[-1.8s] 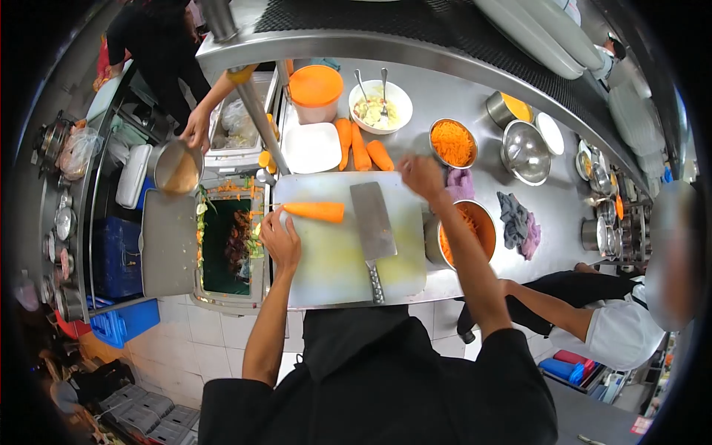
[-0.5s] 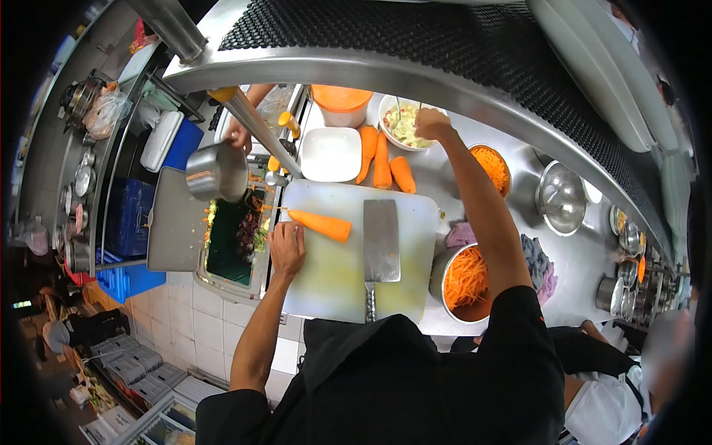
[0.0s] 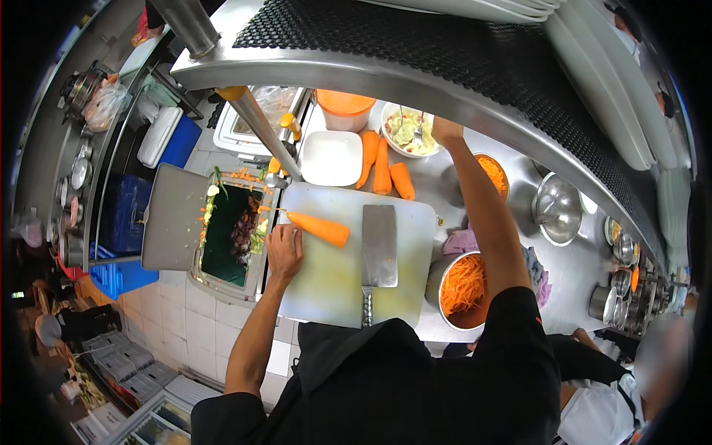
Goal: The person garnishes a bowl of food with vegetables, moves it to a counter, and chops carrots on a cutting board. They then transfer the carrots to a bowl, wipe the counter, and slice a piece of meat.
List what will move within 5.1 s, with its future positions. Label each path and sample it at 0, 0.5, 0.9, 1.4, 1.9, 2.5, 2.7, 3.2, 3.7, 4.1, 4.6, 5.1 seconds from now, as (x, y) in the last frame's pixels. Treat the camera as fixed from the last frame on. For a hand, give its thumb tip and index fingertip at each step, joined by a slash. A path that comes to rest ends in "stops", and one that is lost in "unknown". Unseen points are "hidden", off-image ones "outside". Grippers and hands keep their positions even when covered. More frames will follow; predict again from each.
grey cloth: (533, 267) (533, 267) (533, 267) (533, 267) (533, 267) (524, 268) (520, 264) (511, 261) stops
left hand: (299, 230)/(296, 224) (299, 231)/(297, 226) (298, 229)/(296, 224) (301, 229)/(297, 224) (298, 230)/(292, 224) (299, 229)/(289, 220) (299, 230)/(289, 221) (300, 229)/(290, 218) (294, 228)/(285, 219) stops
right hand: (434, 114)/(435, 107) (440, 124)/(442, 123) (474, 142)/(468, 137) outside (508, 249)/(510, 238) (538, 267)/(544, 267) (528, 284)/(530, 284) (516, 278)/(514, 278) (512, 281)/(512, 281) (512, 281)/(511, 282) (513, 278)/(514, 281) (505, 284)/(508, 281)

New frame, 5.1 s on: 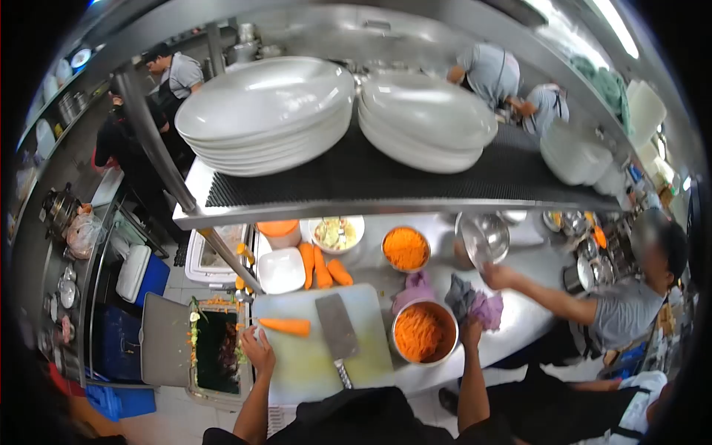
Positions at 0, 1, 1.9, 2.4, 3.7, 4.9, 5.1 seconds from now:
steel cleaver: (337, 334) (337, 334) (343, 330) (368, 353) (377, 356) stops
peeled carrot: (287, 326) (287, 326) (287, 326) (307, 337) (287, 340) (304, 346) (333, 352)
left hand: (261, 328)/(254, 324) (260, 328)/(252, 324) (270, 338)/(263, 325) (312, 367)/(304, 355) (318, 352)/(319, 338) (303, 355)/(294, 334) (342, 357)/(322, 344)
right hand: (463, 317)/(465, 314) (481, 350)/(479, 352) (342, 371)/(351, 352) (366, 382)/(375, 378) (371, 386)/(378, 382) stops

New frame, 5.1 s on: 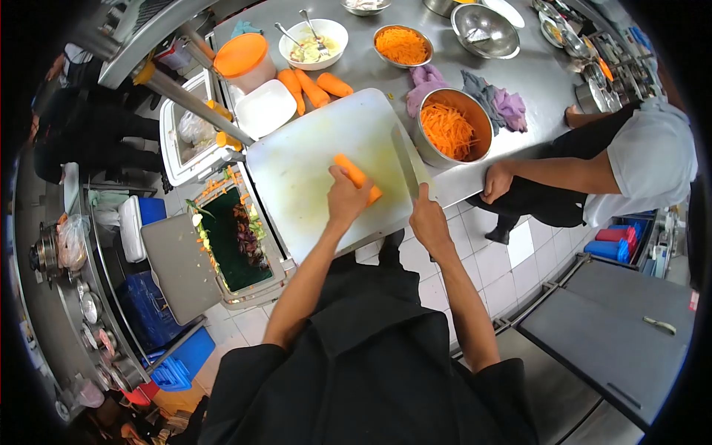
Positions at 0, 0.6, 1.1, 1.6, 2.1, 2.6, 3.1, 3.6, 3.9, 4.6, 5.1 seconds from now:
steel cleaver: (411, 165) (402, 178) (408, 203) (395, 187) (396, 190) (398, 192) (397, 192) (396, 193) (390, 192) (397, 195) (384, 187)
left hand: (369, 175)/(340, 168) (383, 190)/(386, 183) (385, 192)/(389, 181) (384, 193)/(389, 182) (383, 192)/(387, 182) (381, 191)/(385, 182) (381, 191)/(385, 183) (381, 190)/(383, 182) (379, 191)/(384, 182) (378, 191)/(381, 181) (372, 189)/(378, 182)
right hand: (414, 200)/(421, 192) (420, 214)/(424, 205) (435, 252)/(435, 238) (417, 224)/(419, 215) (418, 228)/(420, 219) (418, 230)/(422, 222) (419, 233)/(421, 223) (420, 241)/(420, 224) (412, 233)/(413, 220) (414, 233)/(418, 226) (404, 230)/(405, 216)

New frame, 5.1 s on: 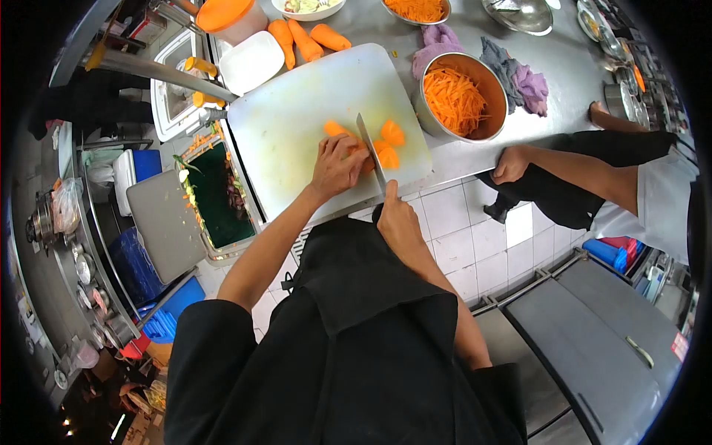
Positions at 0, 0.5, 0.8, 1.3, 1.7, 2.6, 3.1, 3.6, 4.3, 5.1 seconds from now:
steel cleaver: (373, 156) (381, 171) (376, 160) (381, 176) (375, 160) (375, 164) (375, 163) (375, 168) (375, 169) (371, 154)
right hand: (390, 206)/(392, 190) (396, 230)/(399, 212) (388, 210)/(392, 192) (394, 239)/(400, 215) (388, 210)/(393, 192) (389, 223)/(393, 206) (386, 208)/(390, 191) (385, 228)/(390, 209) (383, 230)/(391, 207) (381, 209)/(387, 189)

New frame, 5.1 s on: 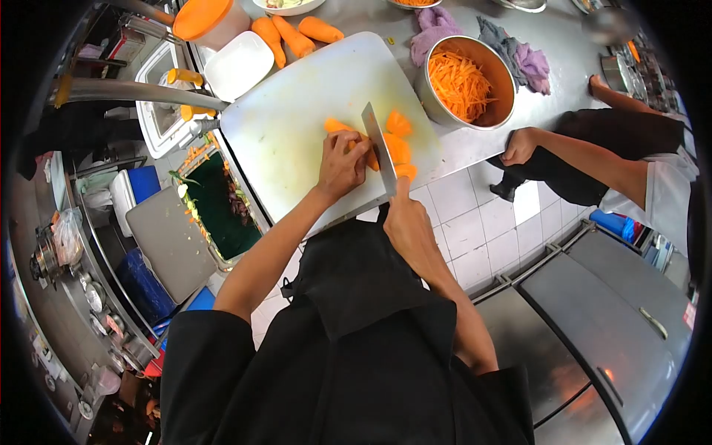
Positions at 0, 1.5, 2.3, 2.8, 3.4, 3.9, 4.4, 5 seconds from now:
steel cleaver: (380, 151) (389, 139) (336, 72) (456, 126) (398, 134) (335, 80) stops
peeled carrot: (342, 130) (341, 132) (257, 116) (255, 132) stops
left hand: (363, 148)/(370, 142) (366, 162)/(364, 137) (263, 123)/(252, 100) (409, 173)/(409, 139) (373, 173)/(356, 155) (364, 195)/(351, 177) (394, 164)/(399, 135) (387, 160)/(389, 135)
right hand: (396, 208)/(401, 186) (405, 187)/(411, 165) (376, 88)/(363, 72) (471, 187)/(469, 157) (431, 189)/(428, 167) (374, 98)/(361, 87) (402, 178)/(423, 170) (402, 150)/(407, 138)

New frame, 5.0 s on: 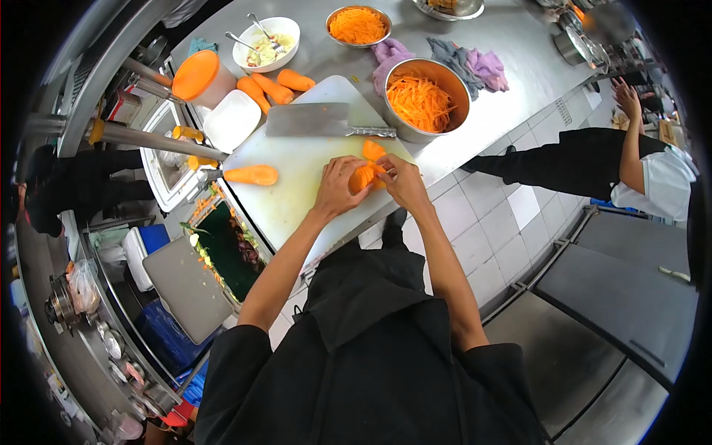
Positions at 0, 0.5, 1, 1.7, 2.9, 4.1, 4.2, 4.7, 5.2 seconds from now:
steel cleaver: (317, 121) (317, 121) (314, 122) (386, 127) (416, 192) (498, 235) (503, 234) (522, 232) (473, 190)
bunch of carrot slices: (367, 174) (367, 166) (355, 164) (326, 144) (288, 126) stops
light purple cloth: (390, 56) (390, 56) (390, 56) (390, 56) (404, 56) (389, 194) (414, 227) (363, 153) (455, 192)
left hand: (368, 182)/(365, 160) (375, 174)/(363, 151) (363, 168)/(351, 150) (336, 142)/(320, 130) (409, 48)/(400, 40) (394, 192)/(382, 177) (412, 217)/(401, 202) (381, 160)/(368, 144) (446, 161)/(472, 152)
right hand: (379, 170)/(381, 159) (377, 153)/(383, 149) (369, 141)/(372, 128) (414, 175)/(411, 148) (460, 212)/(458, 199) (500, 267)/(498, 270) (505, 267)/(503, 273) (518, 265)/(517, 266) (478, 252)/(488, 219)

